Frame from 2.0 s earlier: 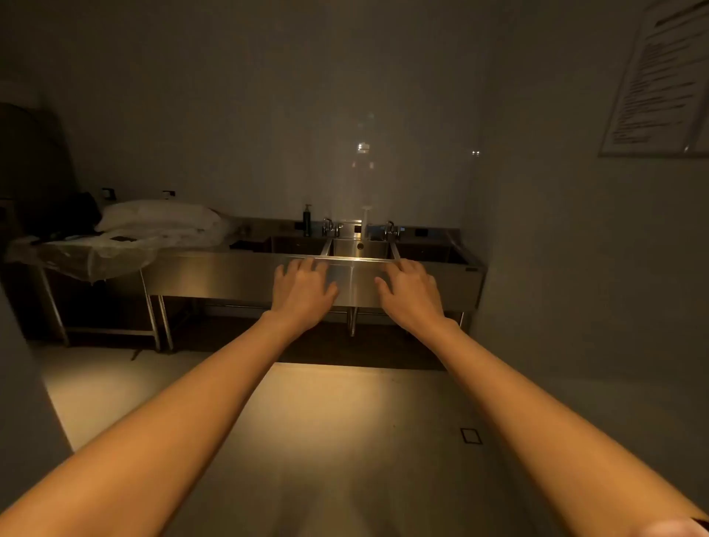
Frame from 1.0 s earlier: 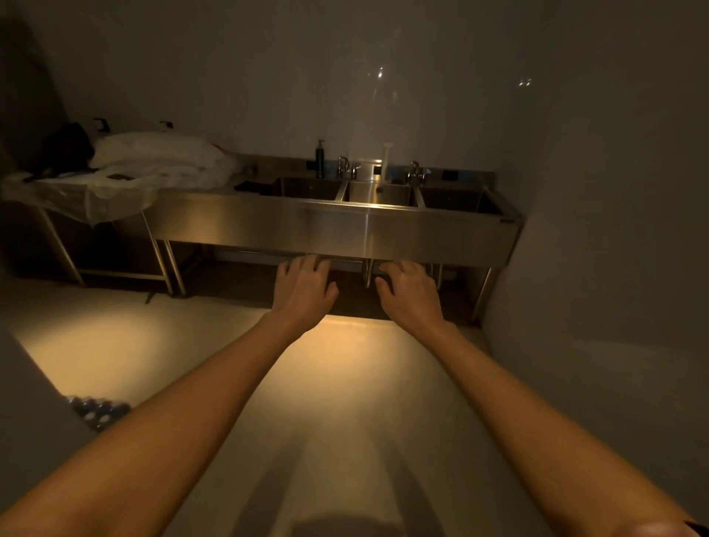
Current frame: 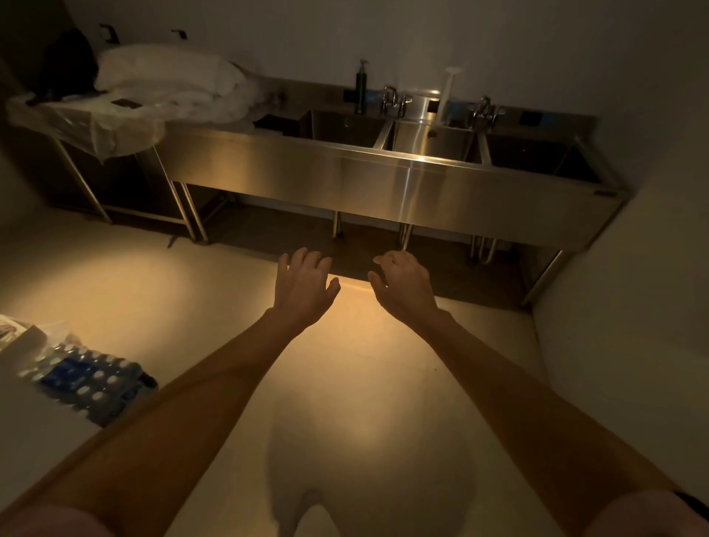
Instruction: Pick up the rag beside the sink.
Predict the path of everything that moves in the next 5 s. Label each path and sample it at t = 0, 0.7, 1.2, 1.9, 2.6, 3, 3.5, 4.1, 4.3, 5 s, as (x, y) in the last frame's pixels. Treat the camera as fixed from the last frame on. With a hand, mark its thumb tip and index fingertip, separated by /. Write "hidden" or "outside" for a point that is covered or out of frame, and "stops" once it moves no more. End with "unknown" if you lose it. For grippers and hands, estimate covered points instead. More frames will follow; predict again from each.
left hand: (337, 276)/(328, 258) (277, 229)/(271, 218) (293, 183)/(287, 177) (271, 163)/(267, 158) (247, 138)/(244, 135) (254, 126)/(252, 124) (260, 120)/(259, 117) (263, 111)/(265, 110) (267, 116)/(269, 115) (269, 119)/(271, 117)
right hand: (371, 270)/(376, 257) (314, 225)/(319, 218) (320, 181)/(323, 176) (290, 160)/(292, 158) (268, 136)/(271, 136) (271, 128)/(273, 127) (276, 122)/(279, 120) (273, 118)/(280, 117) (277, 120)/(288, 118) (276, 123)/(299, 124)

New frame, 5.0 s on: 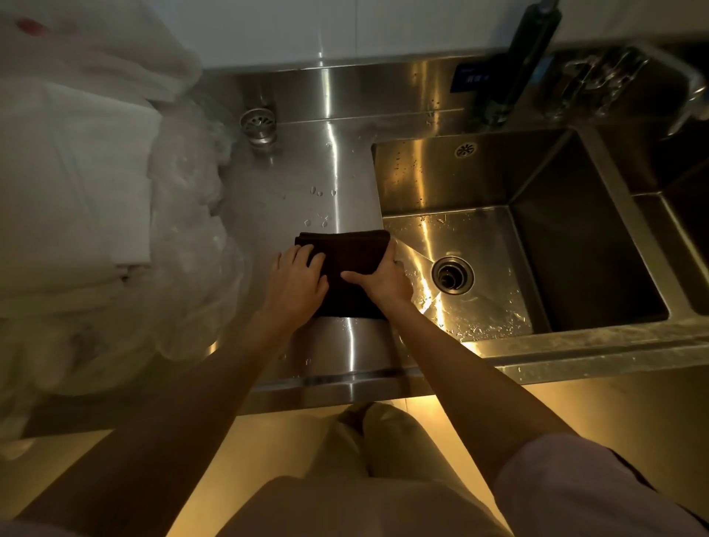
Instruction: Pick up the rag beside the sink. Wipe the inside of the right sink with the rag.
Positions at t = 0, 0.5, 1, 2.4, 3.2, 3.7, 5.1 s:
dark brown rag: (345, 271) (347, 273) (352, 283) (558, 394) outside outside outside
left hand: (321, 278)/(317, 257) (317, 271)/(313, 249) (308, 281)/(307, 259) (488, 304)/(530, 244) outside outside outside
right hand: (341, 273)/(392, 239) (351, 276)/(374, 249) (365, 287)/(372, 263) (581, 349)/(666, 287) outside outside outside

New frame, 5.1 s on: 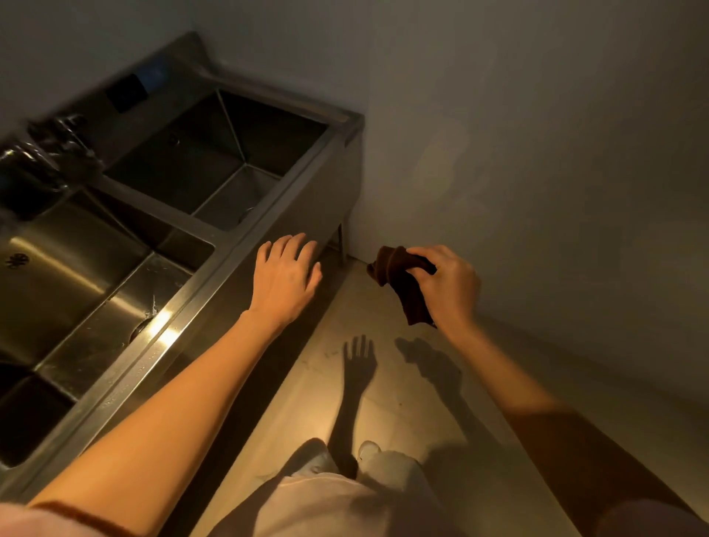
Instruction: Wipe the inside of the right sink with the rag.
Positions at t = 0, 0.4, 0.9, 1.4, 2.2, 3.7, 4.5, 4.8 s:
dark brown rag: (404, 281) (373, 235) (310, 120) (270, 53) (225, 139) (204, 186) (211, 207) (216, 203)
left hand: (315, 265)/(310, 244) (289, 219)/(282, 205) (241, 133)/(233, 126) (199, 85)/(182, 73) (178, 177)/(161, 183) (185, 186)/(177, 186) (183, 187)/(175, 187) (183, 189)/(175, 191)
right hand: (412, 268)/(408, 249) (376, 215)/(373, 201) (315, 101)/(307, 85) (267, 30)/(257, 15) (222, 126)/(211, 120) (208, 180)/(199, 176) (204, 195)/(199, 192) (210, 185)/(205, 182)

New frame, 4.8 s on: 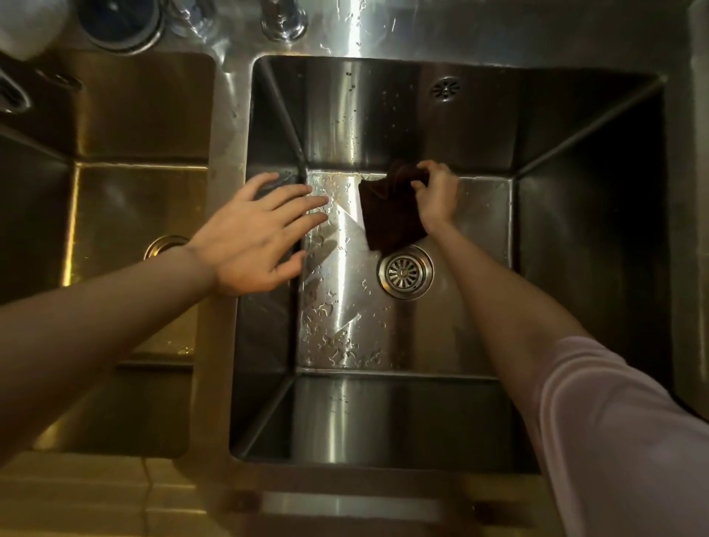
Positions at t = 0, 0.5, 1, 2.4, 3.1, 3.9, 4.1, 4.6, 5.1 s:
dark brown rag: (393, 209) (391, 210) (386, 210) (356, 209) (350, 200) (330, 218) (346, 229) (338, 218) (363, 203)
left hand: (308, 250)/(316, 211) (307, 245)/(325, 200) (303, 242)/(324, 195) (303, 250)/(315, 223) (299, 248)/(312, 222) (300, 248)/(309, 226) stops
right hand: (417, 182)/(420, 165) (370, 232)/(379, 204) (367, 244)/(383, 202) (353, 237)/(356, 203) (347, 225)/(346, 189) (324, 252)/(317, 216) (366, 263)/(344, 226) (349, 251)/(329, 215) (356, 227)/(358, 199)

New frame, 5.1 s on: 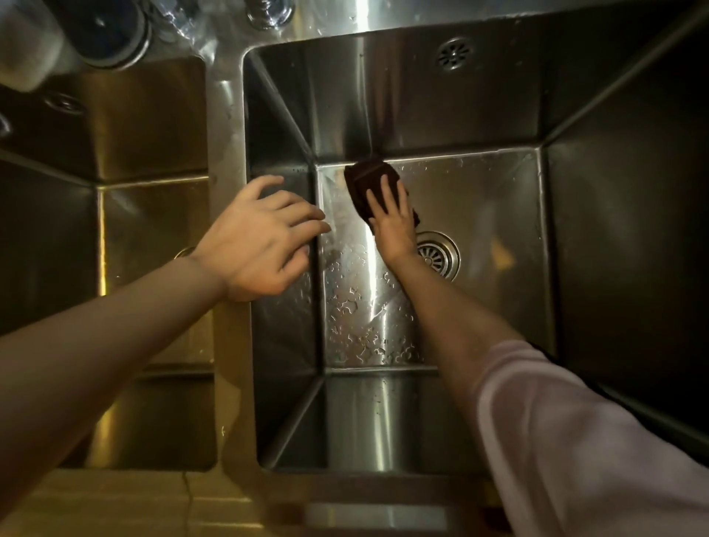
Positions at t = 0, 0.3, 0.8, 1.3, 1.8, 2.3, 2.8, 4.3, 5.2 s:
dark brown rag: (377, 193) (413, 196) (415, 209) (408, 205) (433, 201) (444, 186) (479, 179) (489, 212) (508, 244)
right hand: (372, 218)/(371, 189) (423, 224)/(413, 194) (432, 243)/(415, 209) (430, 242)/(410, 206) (448, 242)/(431, 203) (441, 220)/(439, 180) (470, 208)/(476, 170) (490, 252)/(494, 216) (484, 273)/(510, 242)

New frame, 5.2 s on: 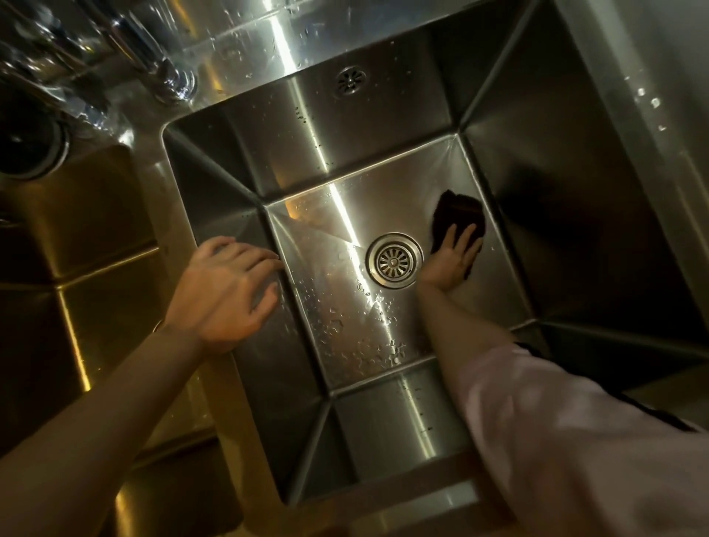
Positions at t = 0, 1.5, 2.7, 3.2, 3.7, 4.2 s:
dark brown rag: (458, 225) (300, 224) (347, 292) (353, 318) (332, 308) (337, 324)
right hand: (446, 257)/(459, 223) (311, 247)/(292, 217) (390, 300)/(357, 294) (394, 317)/(362, 320) (371, 336)/(337, 326) (372, 339)/(338, 334)

